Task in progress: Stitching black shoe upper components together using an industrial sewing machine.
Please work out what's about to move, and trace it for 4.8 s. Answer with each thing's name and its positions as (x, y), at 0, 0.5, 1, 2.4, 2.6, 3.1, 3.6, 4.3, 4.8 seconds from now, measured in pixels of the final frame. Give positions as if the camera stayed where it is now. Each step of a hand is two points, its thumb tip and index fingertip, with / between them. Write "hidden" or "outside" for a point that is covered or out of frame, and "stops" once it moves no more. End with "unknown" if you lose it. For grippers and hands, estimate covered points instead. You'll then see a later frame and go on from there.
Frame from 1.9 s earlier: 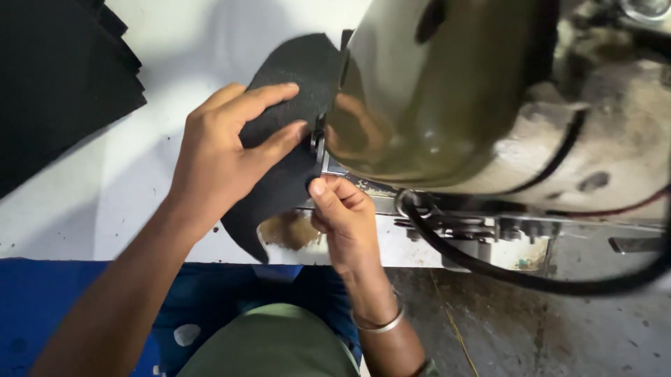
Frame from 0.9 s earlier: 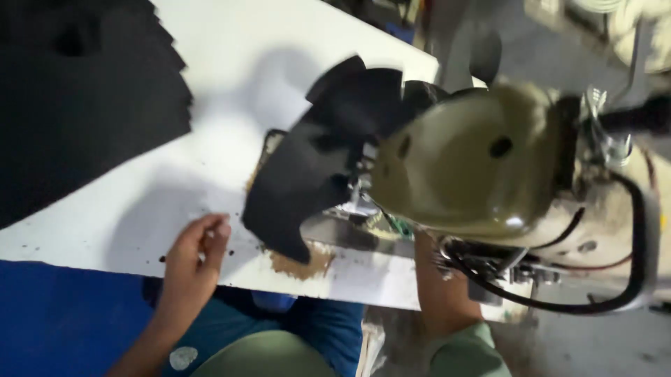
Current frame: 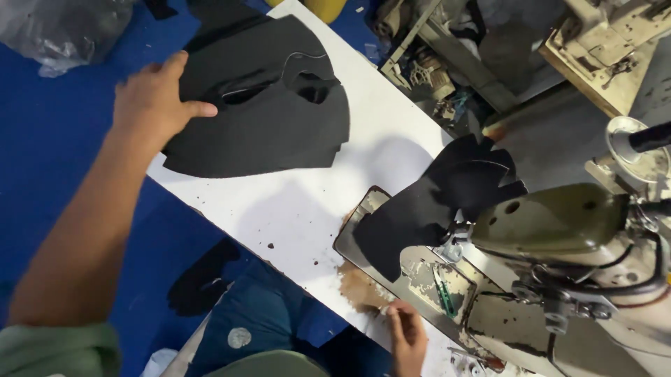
black shoe upper piece: (252, 120) (327, 267) (339, 270) (346, 282) (339, 287) (376, 330) (414, 267) (418, 241) (436, 239)
left hand: (213, 112)/(181, 54) (312, 301)/(308, 271) (327, 300)/(338, 281) (335, 326)/(331, 314) (342, 329)/(335, 319) (401, 319)/(399, 304) (450, 270)/(465, 239) (445, 236)/(452, 203) (408, 257)/(409, 249)
right hand: (394, 311)/(395, 303) (357, 291)/(375, 268) (351, 313)/(364, 293) (355, 321)/(365, 311) (349, 332)/(353, 319) (396, 332)/(395, 321) (435, 294)/(430, 273) (446, 264)/(449, 276) (414, 342)/(459, 293)

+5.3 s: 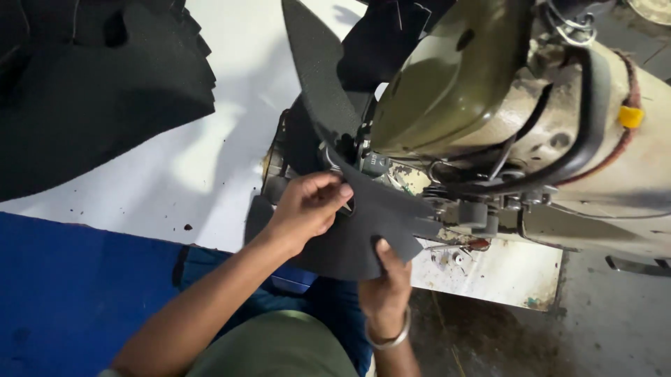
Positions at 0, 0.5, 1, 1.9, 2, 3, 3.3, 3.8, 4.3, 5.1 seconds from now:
black shoe upper piece: (351, 204) (319, 180) (311, 163) (330, 170) (332, 167) (357, 195) (354, 194) (352, 184) (341, 174) (316, 177)
left hand: (349, 193)/(347, 195) (308, 175)/(329, 178) (330, 198)/(329, 183) (346, 125)/(331, 114) (356, 122)/(340, 115) (336, 200)/(346, 208) (346, 208)/(325, 220) (342, 133)/(337, 142) (344, 101)/(369, 92) (437, 78)/(434, 72)
right hand: (366, 244)/(371, 226) (376, 255)/(367, 221) (355, 251)/(340, 209) (362, 210)/(339, 186) (359, 215)/(345, 183) (401, 224)/(382, 211) (366, 209)/(355, 200) (370, 181)/(343, 187) (352, 193)/(334, 178) (363, 180)/(345, 189)

